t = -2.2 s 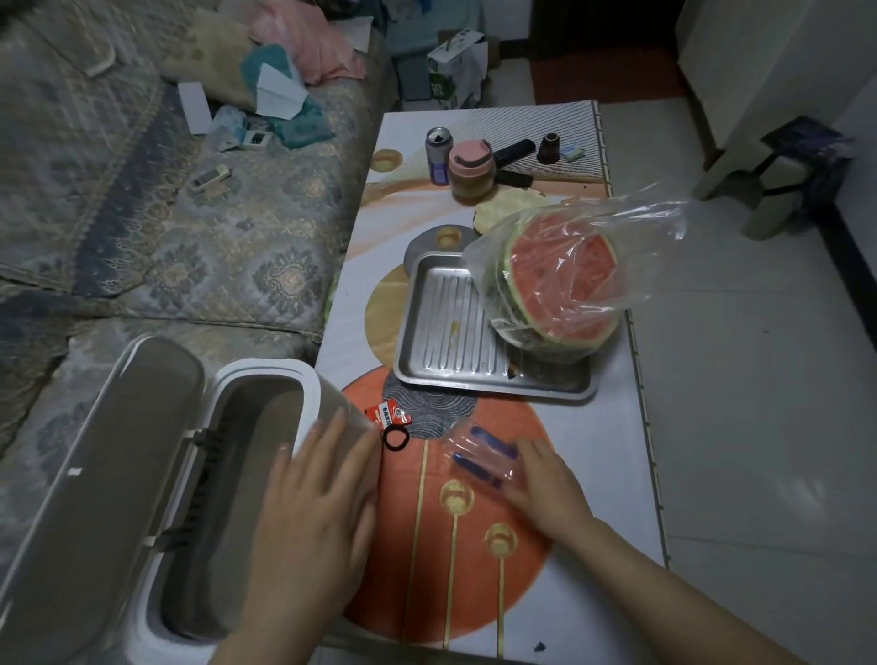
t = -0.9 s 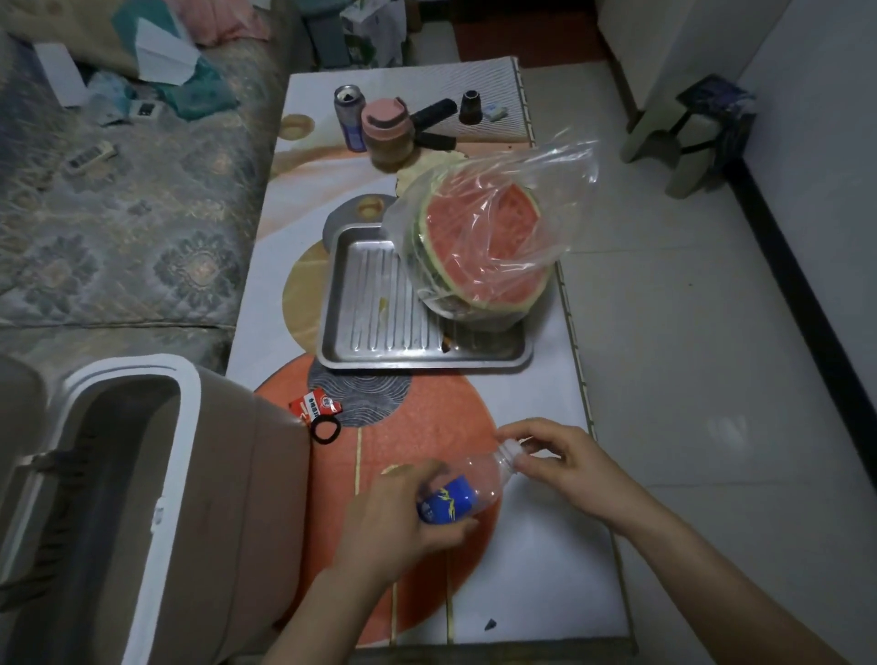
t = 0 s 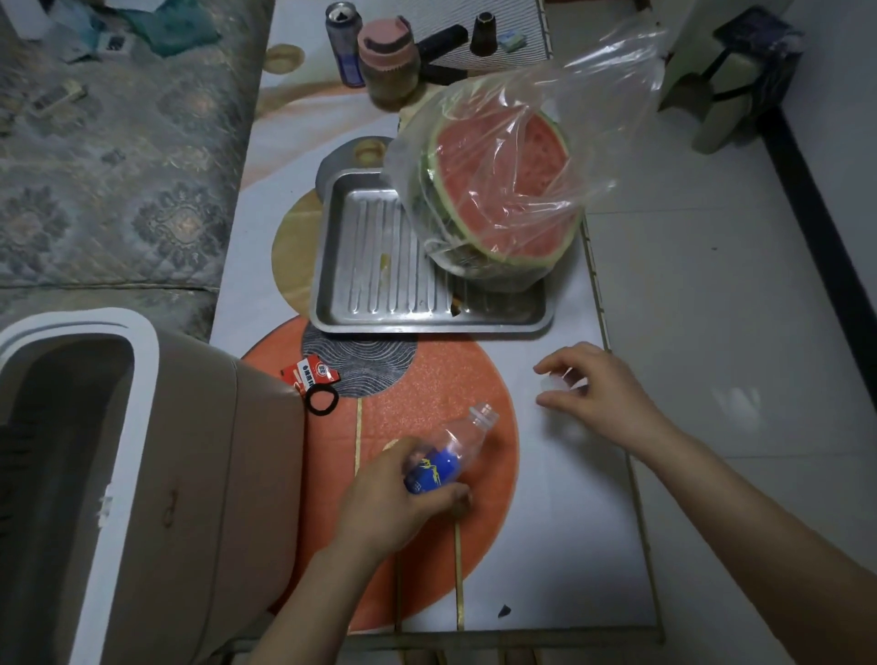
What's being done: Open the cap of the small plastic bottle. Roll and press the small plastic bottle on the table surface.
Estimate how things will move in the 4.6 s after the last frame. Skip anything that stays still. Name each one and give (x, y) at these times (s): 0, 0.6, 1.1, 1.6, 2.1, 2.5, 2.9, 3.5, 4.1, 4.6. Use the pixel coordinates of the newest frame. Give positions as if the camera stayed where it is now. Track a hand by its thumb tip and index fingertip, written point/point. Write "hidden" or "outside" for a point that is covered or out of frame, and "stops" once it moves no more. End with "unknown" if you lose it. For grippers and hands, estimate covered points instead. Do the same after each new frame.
small clear plastic bottle with blue label: (444, 455) (432, 454) (426, 484) (422, 490) hidden hidden hidden (413, 475) (424, 503) (423, 508)
small white bottle cap: (566, 377) (537, 414) stops
left hand: (470, 490)/(440, 462) (457, 462)/(408, 453) (452, 497)/(415, 462) (390, 453)/(379, 418) (395, 458)/(390, 436) (403, 443)/(396, 407) (396, 434)/(394, 405) (391, 409)/(372, 371) (396, 435)/(384, 404) (397, 437)/(389, 412)
right hand: (536, 397)/(535, 372) (521, 416)/(534, 389) (437, 459)/(437, 425) (429, 448)/(431, 419) (406, 445)/(417, 419) (419, 430)/(423, 410) (414, 425)/(419, 388) (411, 403)/(426, 374) (410, 424)/(417, 400) (408, 433)/(417, 410)

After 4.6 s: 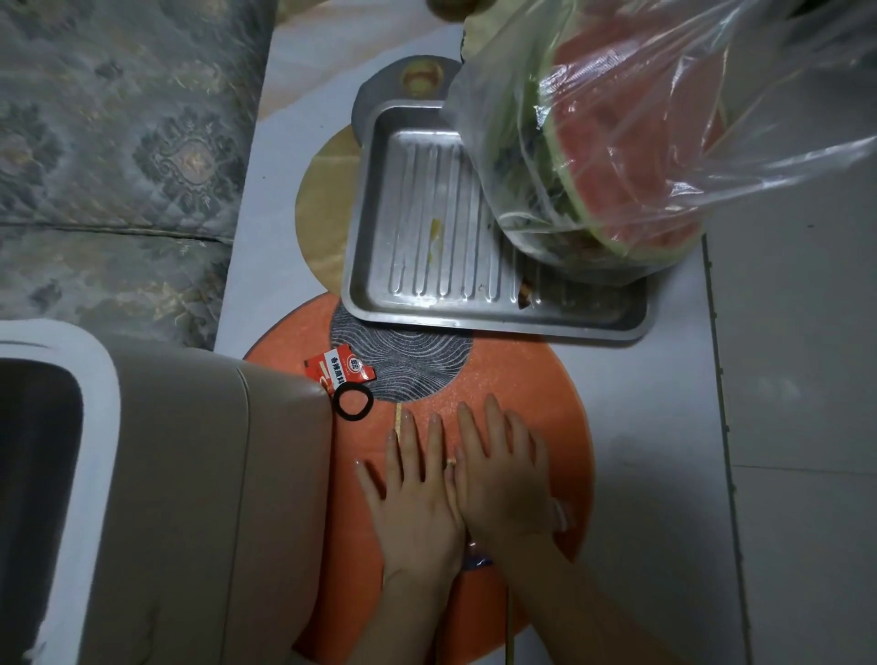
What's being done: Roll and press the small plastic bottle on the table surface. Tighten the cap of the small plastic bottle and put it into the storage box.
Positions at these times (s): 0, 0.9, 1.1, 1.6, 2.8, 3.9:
small clear plastic bottle with blue label: (476, 555) (499, 528) (502, 530) (503, 540) (573, 639) hidden
small white bottle cap: (623, 450) hidden hidden (618, 454) (834, 635) hidden
left hand: (447, 464)/(435, 424) (447, 462)/(439, 433) (456, 470)/(442, 428) (476, 485)/(440, 425) outside/(539, 566) unknown
right hand: (460, 459)/(468, 423) (612, 474)/(613, 419) (604, 465)/(607, 416) (620, 471)/(626, 423) (793, 621)/(809, 592) unknown

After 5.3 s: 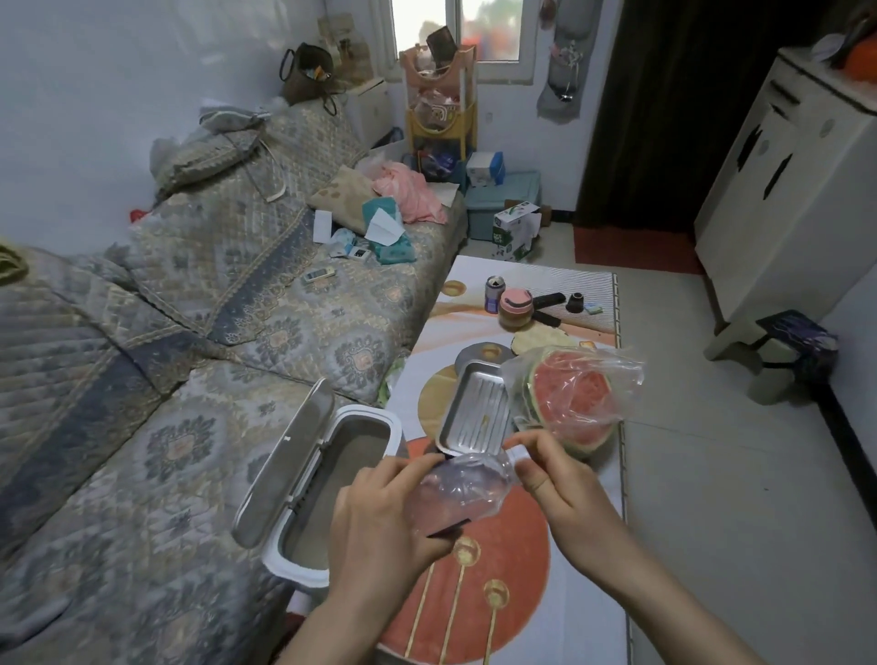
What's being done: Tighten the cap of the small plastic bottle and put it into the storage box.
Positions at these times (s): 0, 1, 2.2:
small clear plastic bottle with blue label: (459, 492) (334, 507) hidden
white hinged storage box lid: (284, 462) (293, 453) (337, 489)
left hand: (461, 541)/(447, 460) (301, 544)/(267, 483) (372, 561)/(351, 506)
right hand: (516, 456)/(500, 449) (343, 493)/(343, 461) (474, 604)/(478, 573)

